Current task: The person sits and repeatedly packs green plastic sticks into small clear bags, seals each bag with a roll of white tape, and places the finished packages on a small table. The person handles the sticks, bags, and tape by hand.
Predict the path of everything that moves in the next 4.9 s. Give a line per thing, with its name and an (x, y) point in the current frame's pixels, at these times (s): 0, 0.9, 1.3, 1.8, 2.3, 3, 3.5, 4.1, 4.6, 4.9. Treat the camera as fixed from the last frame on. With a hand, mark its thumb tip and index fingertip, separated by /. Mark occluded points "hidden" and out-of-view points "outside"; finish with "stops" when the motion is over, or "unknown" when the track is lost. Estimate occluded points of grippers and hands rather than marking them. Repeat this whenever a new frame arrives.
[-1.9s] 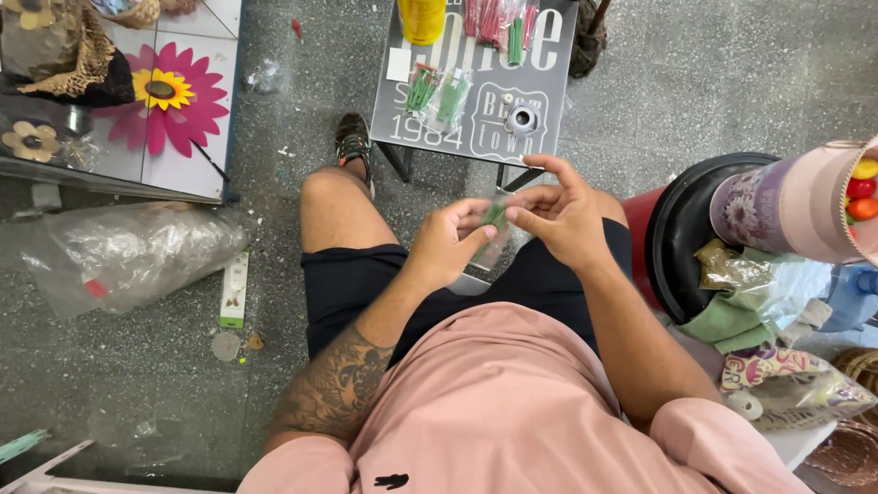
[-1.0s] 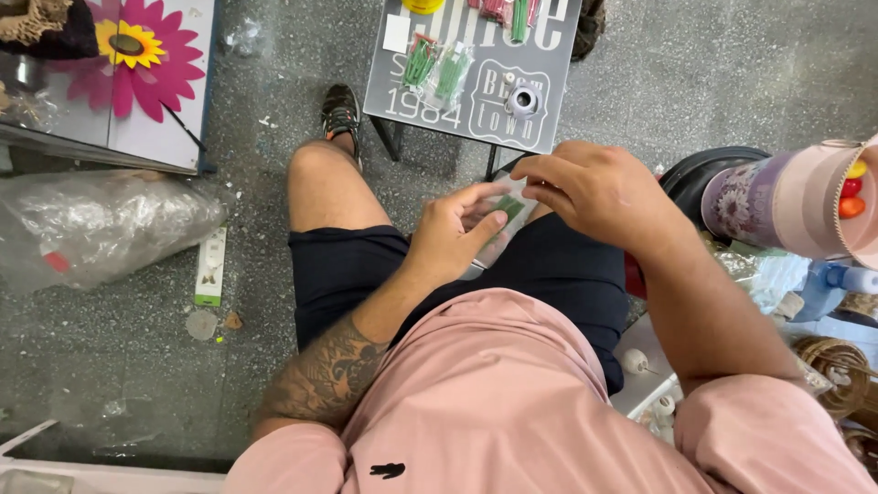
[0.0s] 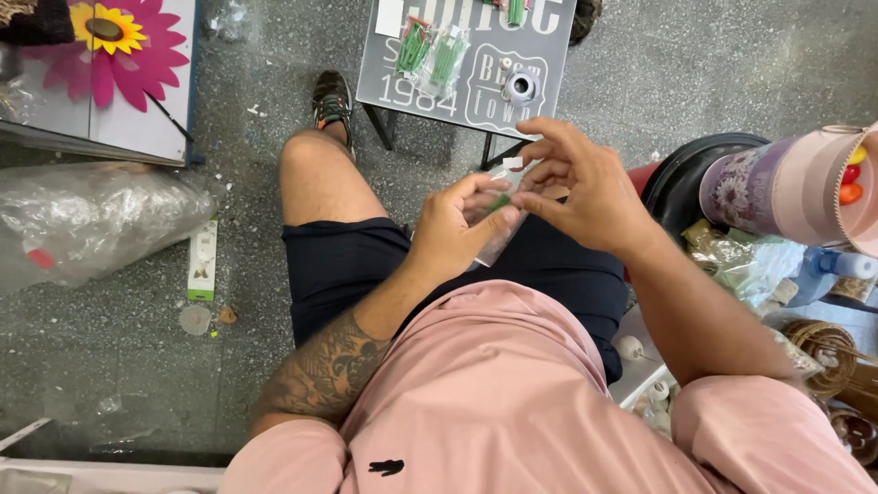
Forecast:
clear bag of green sticks: (499, 214) (506, 221) (505, 221) (507, 224) (510, 220) (506, 234) (504, 225) stops
left hand: (514, 210)/(507, 186) (512, 208)/(520, 190) (512, 203)/(517, 184) (510, 207)/(518, 187) (515, 208)/(520, 191) (519, 209)/(528, 185) (512, 206)/(519, 190) (508, 201)/(514, 194) (508, 196)/(514, 192) (508, 204)/(508, 187)
right hand: (523, 199)/(526, 119) (522, 189)/(526, 168) (516, 188)/(525, 172) (512, 200)/(512, 144) (524, 179)/(521, 154) (512, 195)/(527, 185) (516, 191)/(523, 188) (515, 199)/(525, 194) (515, 196)/(521, 191) (516, 189)/(517, 186)

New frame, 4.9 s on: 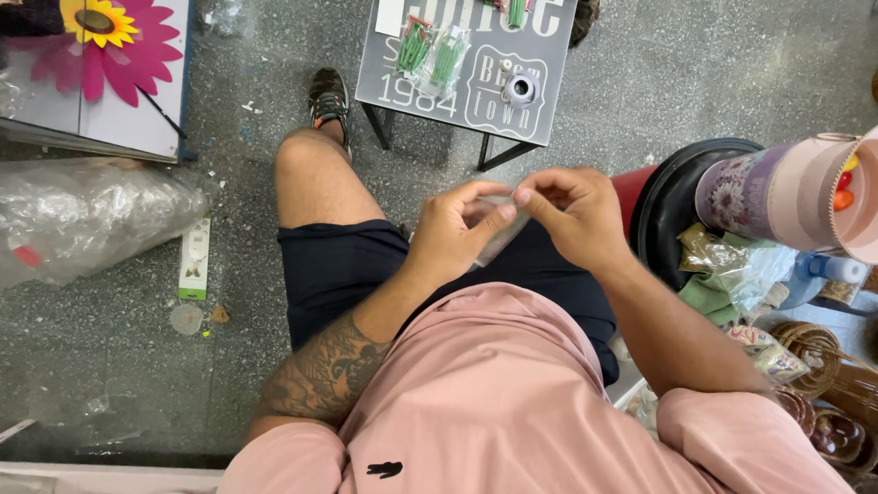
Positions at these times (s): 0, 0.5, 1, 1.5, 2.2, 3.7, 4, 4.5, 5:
clear bag of green sticks: (502, 229) (481, 163) (467, 115) (445, 59) stops
clear bag of green sticks: (517, 12) (517, 12) (517, 12) (517, 12) (517, 12) (507, 113) (490, 181) (511, 189) (505, 194)
left hand: (511, 208)/(511, 192) (475, 182)/(475, 181) (465, 172)/(456, 176) (466, 171)/(463, 169) (589, 253)/(611, 272) (500, 125)/(488, 104) (497, 169)/(492, 146) (508, 224)/(499, 194) (499, 224)/(493, 206)
right hand: (518, 194)/(520, 191) (497, 151)/(496, 149) (464, 113)/(470, 119) (496, 52)/(497, 56) (520, 152)/(523, 149) (498, 144)/(494, 118) (493, 177)/(495, 150) (513, 198)/(531, 167) (520, 180)/(529, 146)

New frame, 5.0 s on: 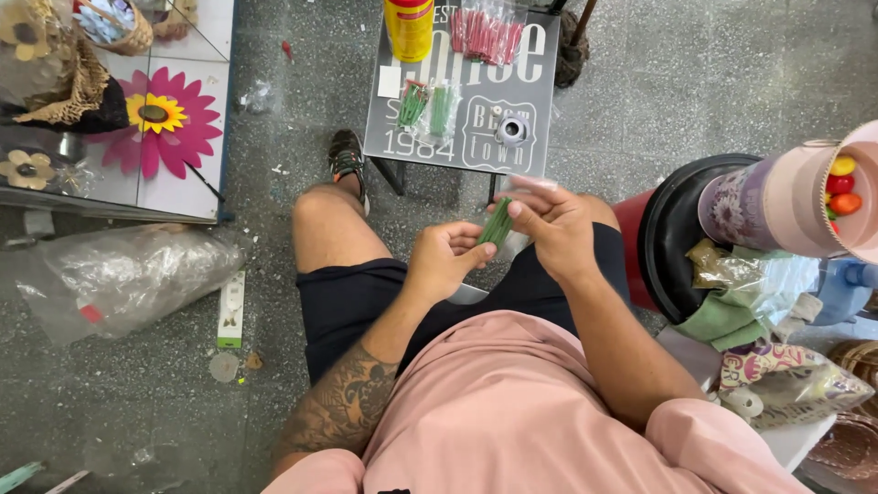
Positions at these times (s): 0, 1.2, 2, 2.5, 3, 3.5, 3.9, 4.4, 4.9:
clear bag of green sticks: (499, 221) (450, 188) (456, 202) (480, 209) stops
single green plastic stick: hidden hidden (489, 121) (526, 117) (527, 134) (520, 141) (500, 190) (496, 193) hidden
left hand: (495, 248)/(489, 233) (456, 197)/(457, 171) (458, 210)/(459, 181) (467, 224)/(481, 202) (470, 226)/(484, 203) (470, 227)/(483, 205) (474, 226)/(483, 205) (488, 241)/(488, 205) (487, 234)/(489, 208)
right hand: (504, 205)/(511, 174) (488, 65)/(478, 64) (490, 120)/(490, 117) (529, 118)/(529, 113) (532, 133)/(529, 129) (525, 139)/(520, 131) (525, 174)/(523, 141) (530, 152)/(540, 119) (489, 211)/(492, 166)

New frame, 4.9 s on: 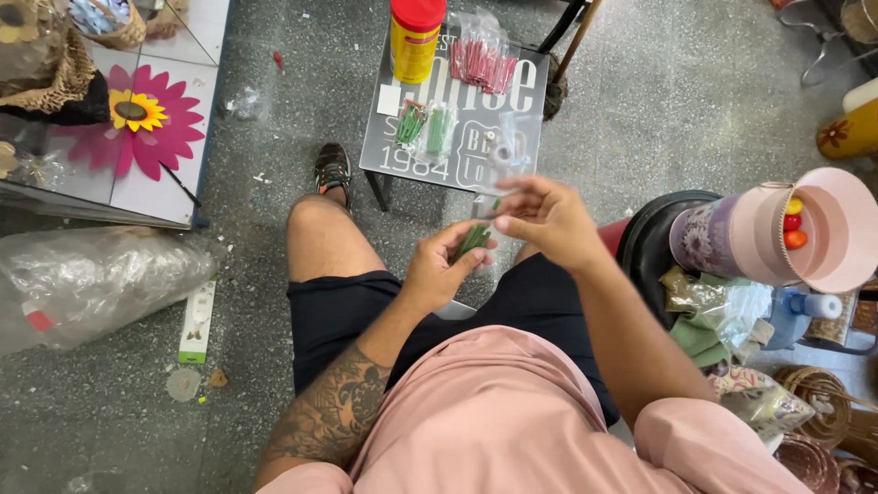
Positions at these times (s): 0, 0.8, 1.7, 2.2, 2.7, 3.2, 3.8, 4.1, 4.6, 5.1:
left hand: (489, 250)/(491, 225) (491, 248)/(492, 229) (489, 247)/(489, 229) (490, 247)/(485, 227) (489, 246)/(484, 227) (486, 239)/(487, 231) (478, 236)/(485, 242) (482, 239)/(487, 241) (491, 247)/(491, 239) (505, 259)/(497, 240)
right hand: (492, 228)/(495, 186) (486, 222)/(491, 196) (489, 232)/(491, 185) (489, 227)/(496, 193) (488, 229)/(491, 193) (487, 229)/(491, 198) (487, 244)/(489, 199) (489, 230)/(492, 201) (487, 226)/(492, 203) (508, 197)/(509, 188)

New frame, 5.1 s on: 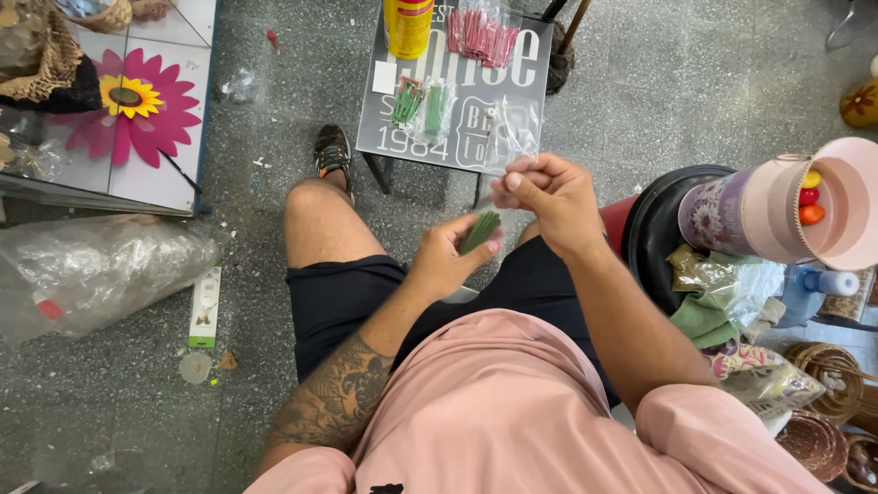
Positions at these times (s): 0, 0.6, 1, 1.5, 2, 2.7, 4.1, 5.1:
clear bag of green sticks: (484, 224) (509, 225) (520, 218) (515, 199) (506, 217) (516, 220) (511, 204) (472, 221)
left hand: (507, 242)/(499, 222) (508, 253)/(508, 237) (492, 237)/(501, 223) (514, 252)/(500, 194) (518, 233)/(520, 221) (507, 233)/(513, 237) (502, 206)/(498, 195) (412, 187)/(475, 212)
right hand: (509, 177)/(510, 167) (578, 155)/(573, 150) (587, 154)/(580, 149) (568, 156)/(564, 149) (558, 150)/(554, 146) (530, 214)/(562, 107) (514, 211)/(524, 188) (491, 240)/(496, 213)

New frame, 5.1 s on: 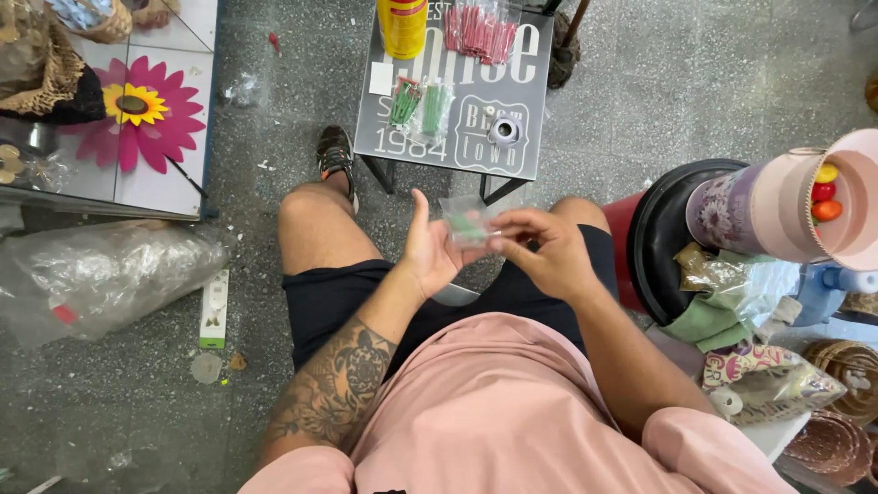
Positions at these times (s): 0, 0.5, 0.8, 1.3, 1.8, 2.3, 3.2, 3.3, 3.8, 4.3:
clear bag of green sticks: (469, 225) (461, 228) (462, 230) (445, 223) stops
roll of white tape: (505, 130) (505, 130) (505, 130) (505, 130) (501, 127) (491, 128) (478, 212) stops
left hand: (409, 192)/(474, 215) (453, 196)/(468, 184) (475, 217)/(479, 189) (454, 206)/(458, 188) (456, 201)/(461, 187) (454, 198)/(457, 185) (461, 206)/(468, 193) stops
right hand: (488, 245)/(492, 217) (484, 263)/(482, 244) (484, 264)/(484, 246) (529, 160)/(530, 151) (519, 117)/(521, 105) (482, 150)/(491, 120) (481, 203)/(477, 191) (481, 203)/(479, 190) (482, 199)/(482, 187) (490, 203)/(492, 194)

